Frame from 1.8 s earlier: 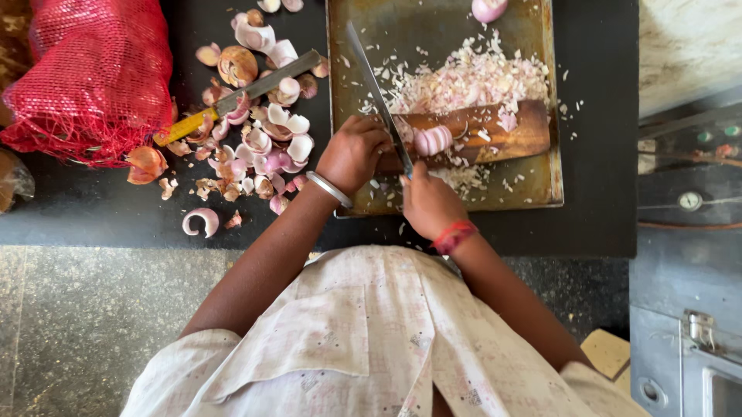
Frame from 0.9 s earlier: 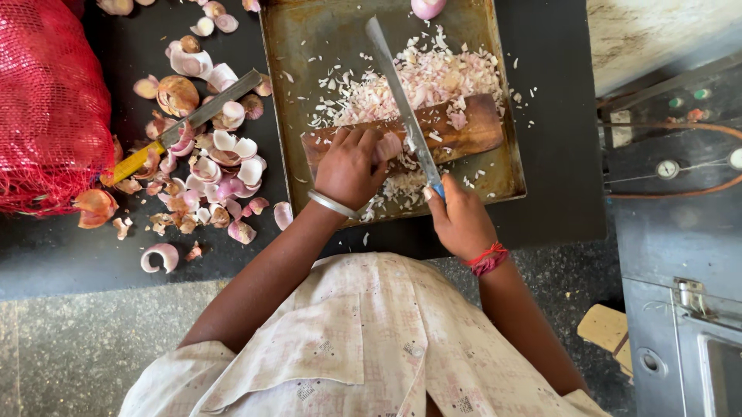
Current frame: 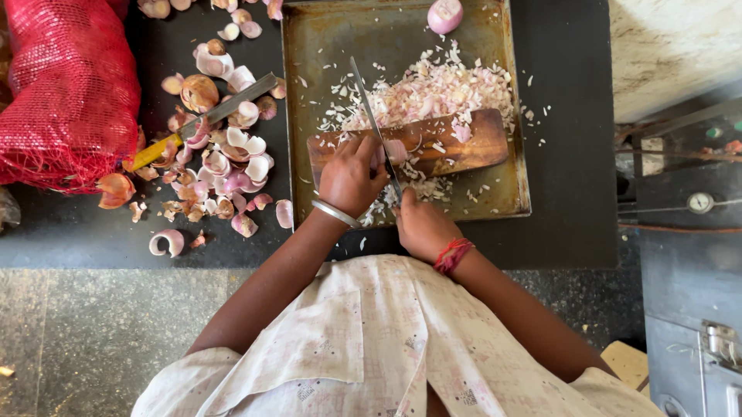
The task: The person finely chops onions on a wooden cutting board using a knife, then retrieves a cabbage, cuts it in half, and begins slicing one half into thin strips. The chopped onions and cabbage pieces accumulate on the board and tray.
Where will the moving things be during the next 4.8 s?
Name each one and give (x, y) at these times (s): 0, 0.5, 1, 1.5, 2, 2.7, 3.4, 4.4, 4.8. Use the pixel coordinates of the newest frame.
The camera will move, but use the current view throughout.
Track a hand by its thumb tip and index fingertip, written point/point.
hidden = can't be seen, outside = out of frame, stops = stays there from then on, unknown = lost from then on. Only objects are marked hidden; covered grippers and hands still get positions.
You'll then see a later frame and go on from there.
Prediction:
long knife with blue handle: (376, 130) (385, 126) (369, 125) (372, 99) (357, 108) (341, 114) (368, 101) (350, 112) (444, 108)
sliced onion piece: (391, 152) (372, 155) (375, 154) (378, 153) (387, 151) (395, 150) stops
left hand: (380, 168)/(377, 144) (363, 175)/(366, 147) (363, 163)/(362, 153) (359, 165)/(359, 158) (356, 167)/(356, 159) (356, 167)/(354, 160) (355, 163)/(356, 153) (358, 166)/(357, 159) (385, 168)/(381, 142)
right hand: (397, 211)/(410, 204) (405, 203)/(417, 202) (391, 199)/(405, 196) (390, 185)/(404, 185) (385, 188)/(395, 185) (375, 187)/(389, 185) (388, 179)/(402, 162) (374, 181)/(388, 179) (435, 183)/(440, 195)

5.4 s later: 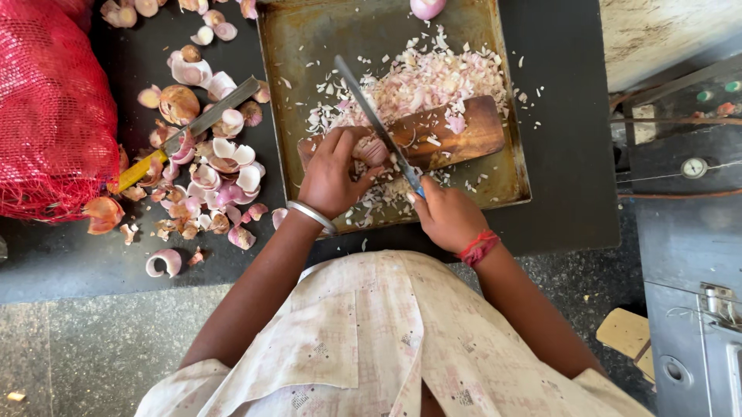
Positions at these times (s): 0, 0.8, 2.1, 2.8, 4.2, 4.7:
long knife with blue handle: (379, 127) (351, 112) (344, 112) (345, 113) (364, 103) (363, 90)
left hand: (376, 170)/(365, 135) (367, 169)/(371, 160) (363, 169)/(365, 163) (361, 171)/(362, 165) (370, 158)/(373, 145) (363, 158)/(346, 126)
right hand: (414, 198)/(425, 196) (392, 179)/(405, 178) (383, 182)/(398, 179) (383, 185)/(397, 184) (400, 178)/(412, 174) (392, 177)/(406, 172)

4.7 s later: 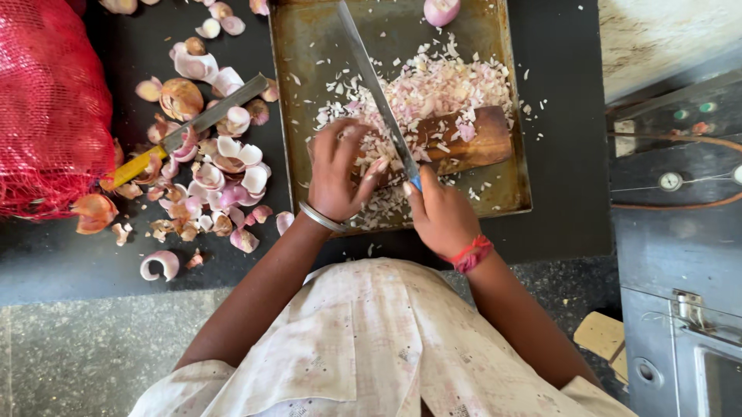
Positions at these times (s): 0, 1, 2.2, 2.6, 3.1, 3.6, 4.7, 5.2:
long knife with blue handle: (380, 98) (393, 115) (483, 68) (489, 97) (552, 72) (397, 120) (410, 107) (377, 103)
peeled pink onion: (441, 10) (441, 10) (441, 10) (441, 10) (426, 57) (379, 153) (388, 157) (379, 169)
peeled onion half: hidden hidden hidden hidden hidden hidden (385, 114) (336, 56)
left hand: (379, 166)/(365, 134) (354, 191)/(313, 121) (380, 145)/(342, 108) (393, 51)/(374, 27) (440, 63)/(438, 24) (381, 169)/(371, 145) (387, 168)/(397, 141) (373, 174)/(371, 172)
right hand: (407, 186)/(419, 182) (422, 198)/(430, 192) (530, 124)/(537, 117) (522, 157)/(521, 156) (551, 151)/(544, 156) (450, 190)/(450, 180) (437, 182)/(446, 178) (414, 195)/(423, 187)

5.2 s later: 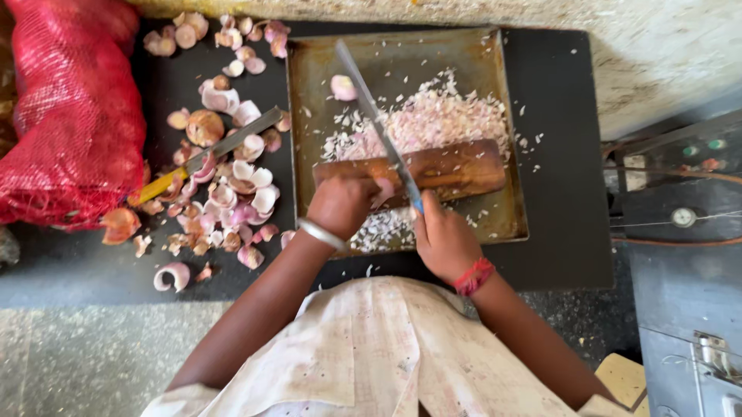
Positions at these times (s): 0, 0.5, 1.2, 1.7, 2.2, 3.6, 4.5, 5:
long knife with blue handle: (380, 130) (374, 142) (366, 137) (363, 142) (349, 138) (365, 138) stops
left hand: (375, 194)/(373, 193) (387, 184)/(376, 193) (380, 181)/(367, 184) (376, 193)/(371, 193) (376, 189)/(370, 192) (367, 194)/(369, 193) (361, 190)/(366, 189) (361, 189)/(366, 189)
right hand: (413, 215)/(421, 208) (409, 208)/(419, 206) (403, 209)/(413, 206) (398, 214)/(411, 213) (398, 214)/(404, 206) (390, 214)/(400, 198) (386, 209)/(398, 203) (390, 205)/(402, 179)

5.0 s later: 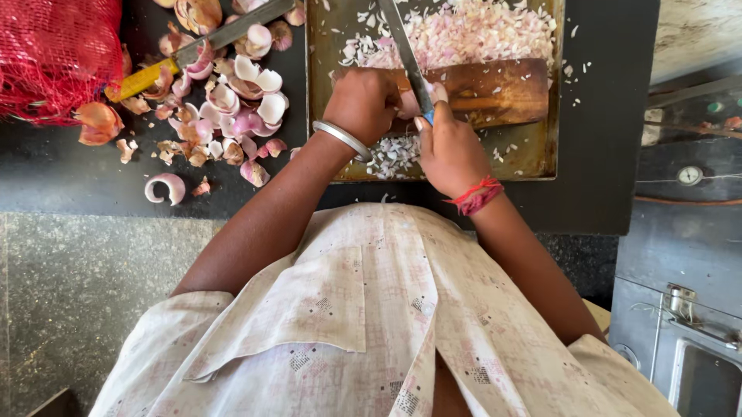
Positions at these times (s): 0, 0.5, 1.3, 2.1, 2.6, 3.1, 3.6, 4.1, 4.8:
long knife with blue handle: (402, 44) (372, 42) (453, 60) (396, 48) (385, 54) (388, 45) (374, 53) (378, 36) (371, 45)
peeled pink onion: (410, 102) (421, 99) (423, 97) (408, 98) (407, 100) (411, 89) (412, 92) (417, 84) (418, 84)
left hand: (388, 105)/(393, 106) (394, 106)/(397, 107) (419, 115)/(420, 66) (403, 114)/(407, 107) (398, 117)/(402, 110) (401, 110)/(400, 104) (397, 118)/(396, 111) (393, 113)/(393, 98) (389, 107)/(389, 97)
right hand: (421, 126)/(438, 96) (406, 137)/(419, 132) (460, 151)/(468, 149) (425, 126)/(439, 121) (419, 133)/(430, 126) (419, 118)/(432, 116) (414, 128)/(426, 127) (419, 132)/(429, 123) (407, 131)/(423, 126)

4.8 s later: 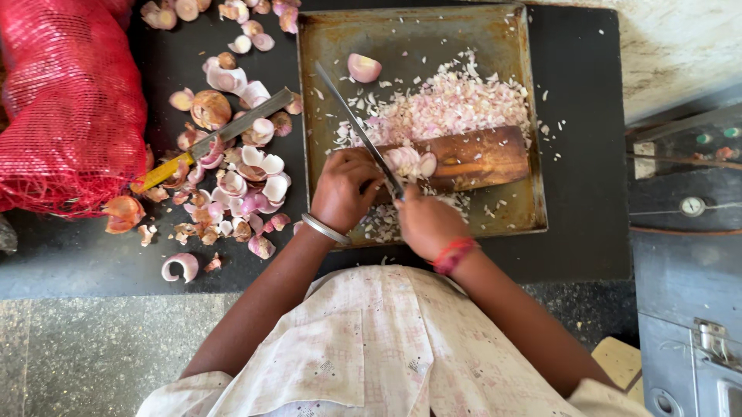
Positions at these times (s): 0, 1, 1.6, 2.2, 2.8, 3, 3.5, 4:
long knife with blue handle: (359, 130) (432, 119) (444, 147) (419, 128) (409, 107) (390, 120) (380, 134) (379, 130)
left hand: (378, 183)/(378, 175) (410, 187)/(403, 138) (391, 195)/(413, 153) (391, 182)/(399, 147) (379, 184)/(396, 155) (374, 189)/(394, 159) (378, 180)/(387, 171) (379, 195)/(382, 177)
right hand: (397, 200)/(412, 194) (451, 202)/(460, 208) (459, 220)/(467, 221) (443, 209)/(454, 212) (434, 196)/(445, 191) (420, 200)/(432, 191) (410, 196)/(423, 190) (409, 201)/(420, 197)

